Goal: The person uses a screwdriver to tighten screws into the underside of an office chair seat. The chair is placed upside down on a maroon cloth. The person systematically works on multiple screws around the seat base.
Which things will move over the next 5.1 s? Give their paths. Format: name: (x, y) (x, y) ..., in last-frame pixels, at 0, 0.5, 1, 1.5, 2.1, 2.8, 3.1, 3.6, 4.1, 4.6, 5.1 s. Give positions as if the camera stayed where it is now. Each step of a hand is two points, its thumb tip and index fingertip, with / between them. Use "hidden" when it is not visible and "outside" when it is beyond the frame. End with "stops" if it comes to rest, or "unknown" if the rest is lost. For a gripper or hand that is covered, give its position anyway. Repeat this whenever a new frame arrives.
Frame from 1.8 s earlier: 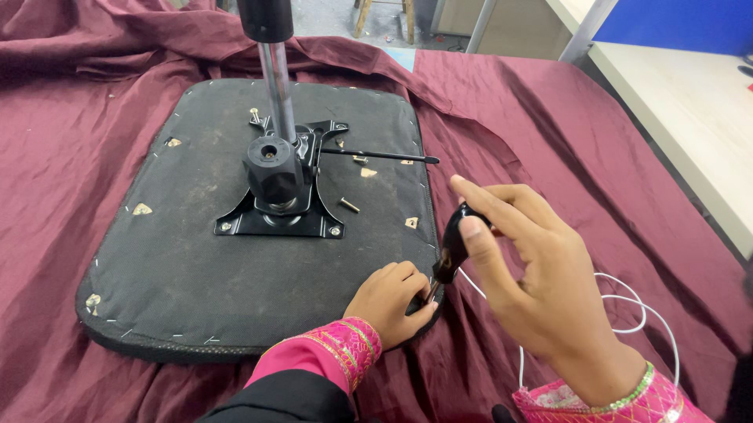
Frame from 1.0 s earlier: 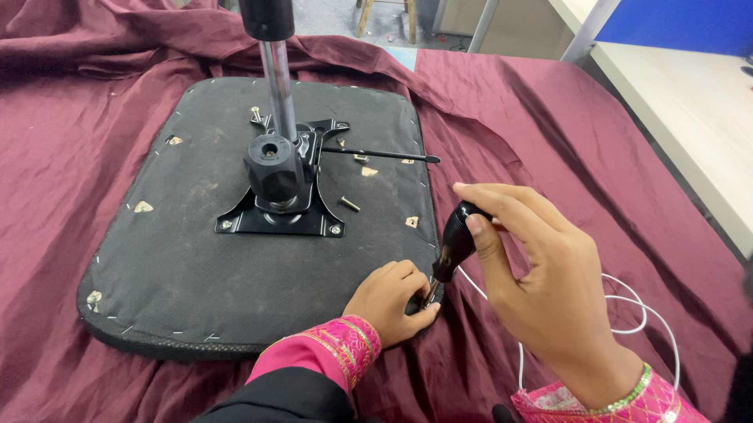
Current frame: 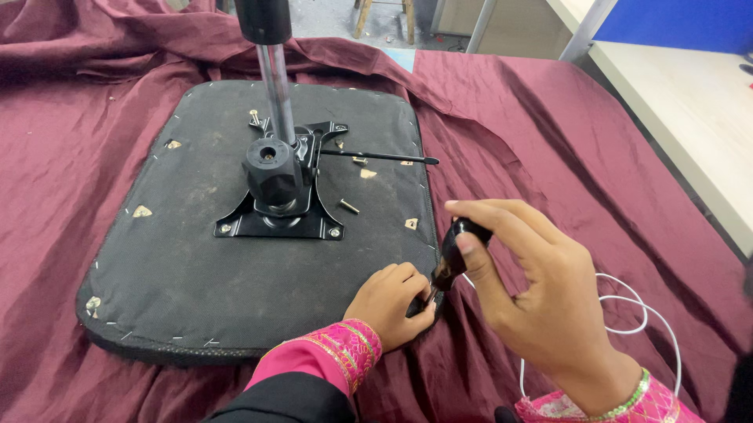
black-handled screwdriver: (451, 258) (449, 256) (458, 263) (471, 271) (465, 263) (454, 261) (451, 261) (383, 274) (420, 249) (425, 263) (453, 238)
left hand: (432, 306)/(421, 299) (430, 308)/(421, 299) (432, 310)/(422, 300) (437, 309)/(423, 301) (434, 308)/(422, 301) (434, 307)/(421, 299) (433, 308)/(422, 300) (446, 311)/(444, 287) (428, 311)/(413, 303) (431, 314)/(415, 305) (445, 306)/(404, 308)
right hand: (459, 237)/(459, 208) (466, 229)/(456, 201) (444, 246)/(464, 218) (486, 224)/(475, 237) (462, 237)/(477, 244) (459, 240)/(455, 223) (461, 254)/(456, 230) (379, 290)/(370, 266) (411, 254)/(409, 228) (410, 261)/(408, 229) (457, 209)/(467, 202)

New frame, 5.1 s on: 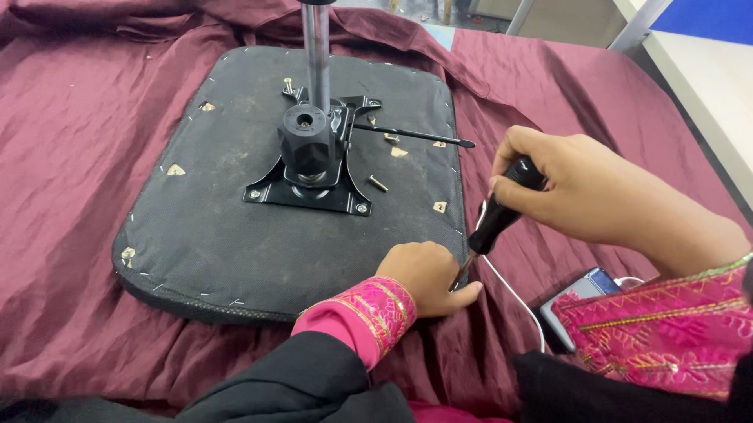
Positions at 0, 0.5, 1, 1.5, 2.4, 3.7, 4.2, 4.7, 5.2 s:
black-handled screwdriver: (494, 220) (493, 204) (485, 184) (474, 170) (483, 194) (496, 210) (511, 238) (507, 241) (500, 245)
left hand: (475, 289)/(432, 288) (586, 400)/(560, 363) (477, 224)/(496, 222) (421, 228)/(434, 217) (555, 389)/(577, 357) (484, 287)/(475, 312) (446, 307)/(426, 277) (458, 300)/(446, 289) (456, 300)/(445, 289)
right hand: (502, 190)/(513, 183) (487, 175)/(496, 177) (462, 169)/(478, 158) (463, 173)/(475, 167) (473, 159)/(487, 152) (501, 195)/(508, 170) (532, 236)/(518, 193) (516, 235)/(519, 190) (525, 232)/(508, 198)

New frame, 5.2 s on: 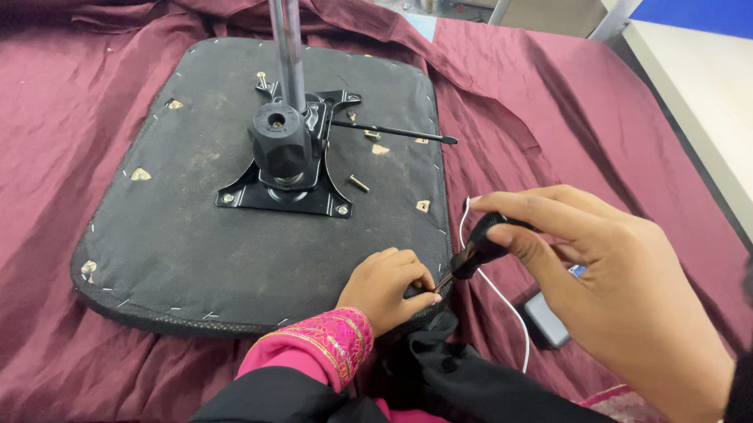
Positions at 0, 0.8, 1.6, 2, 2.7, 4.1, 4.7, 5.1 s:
black-handled screwdriver: (478, 249) (487, 251) (494, 254) (500, 254) (502, 258) (489, 254) (485, 257) (496, 264)
right hand: (503, 236)/(485, 199) (523, 246)/(486, 186) (514, 230)/(541, 227) (534, 244)/(533, 209) (523, 237)/(521, 206) (508, 239)/(526, 231) (499, 237)/(509, 236) (521, 265)/(542, 254)

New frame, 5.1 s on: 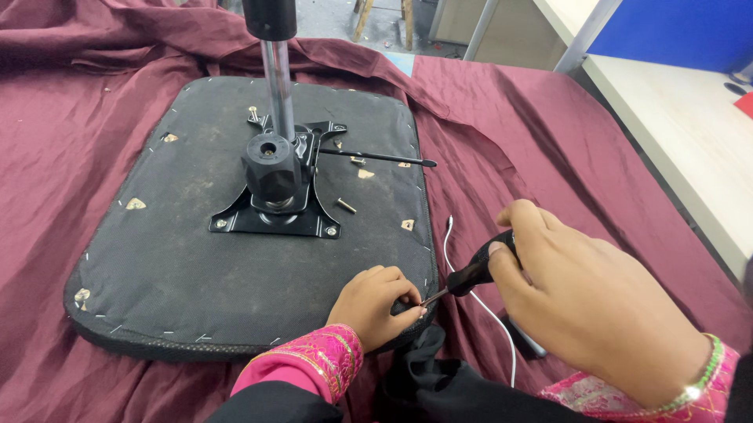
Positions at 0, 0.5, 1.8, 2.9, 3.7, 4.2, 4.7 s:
black-handled screwdriver: (476, 270) (484, 276) (478, 266) (481, 264) (477, 265) (486, 269) (475, 255)
left hand: (422, 312)/(413, 306) (421, 312)/(412, 305) (421, 311)/(413, 304) (421, 310)/(414, 305) (422, 309)/(415, 304) (421, 309)/(414, 302) (410, 296)/(410, 291)
right hand: (499, 270)/(517, 260) (527, 277)/(518, 238) (515, 273)/(482, 220) (515, 254)/(542, 247) (476, 246)/(510, 248) (469, 272)/(496, 254) (472, 232)/(507, 269)

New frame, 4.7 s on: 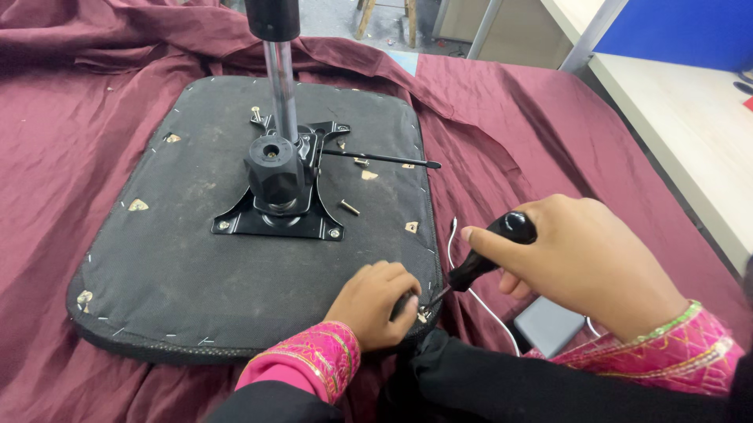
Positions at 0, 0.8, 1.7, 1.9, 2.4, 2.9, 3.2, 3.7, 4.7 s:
black-handled screwdriver: (479, 261) (479, 232) (472, 225) (472, 227) (476, 234) (479, 248) (472, 252) (452, 269) (476, 264)
brass screw: (361, 208) (373, 210) hidden hidden (383, 199) (359, 193) (345, 190) (321, 184) (321, 184)
left hand: (412, 300)/(411, 294) (368, 218)/(371, 212) (409, 231)/(419, 221) (409, 234)/(421, 222) (385, 200)/(386, 190) (364, 211)/(370, 187) (351, 206)/(351, 189) (354, 203)/(342, 177) (420, 259)/(421, 250)
right hand: (476, 238)/(512, 276) (477, 227)/(498, 234) (465, 222)/(488, 216) (466, 225)/(486, 217) (475, 239)/(492, 224) (476, 257)/(495, 238) (465, 261)/(486, 240) (448, 284)/(456, 262) (474, 277)/(485, 254)

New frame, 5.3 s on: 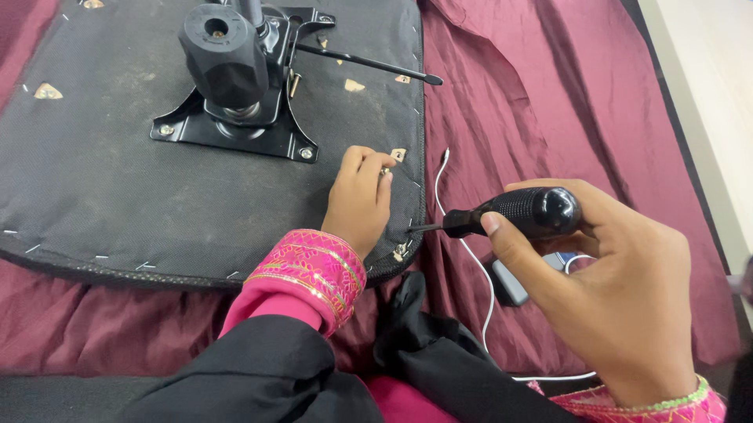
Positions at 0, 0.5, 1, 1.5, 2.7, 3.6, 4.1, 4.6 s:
black-handled screwdriver: (494, 216) (495, 220) (494, 201) (494, 164) (487, 92) (462, 70) (459, 65) (474, 82)
brass screw: (385, 172) (390, 150) (394, 148) (398, 145) (400, 145) (400, 147) (396, 151) (398, 145)
left hand: (388, 174)/(392, 162) (393, 151)/(397, 145) (400, 154)/(407, 147) (403, 152)/(404, 141) (393, 150)/(395, 144) (407, 152)/(398, 145) stops
right hand: (494, 222)/(509, 202) (498, 226)/(509, 208) (498, 205)/(513, 192) (494, 161)/(512, 141) (489, 77)/(526, 50) outside/(484, 15) (496, 22)/(488, 7) (506, 41)/(526, 39)

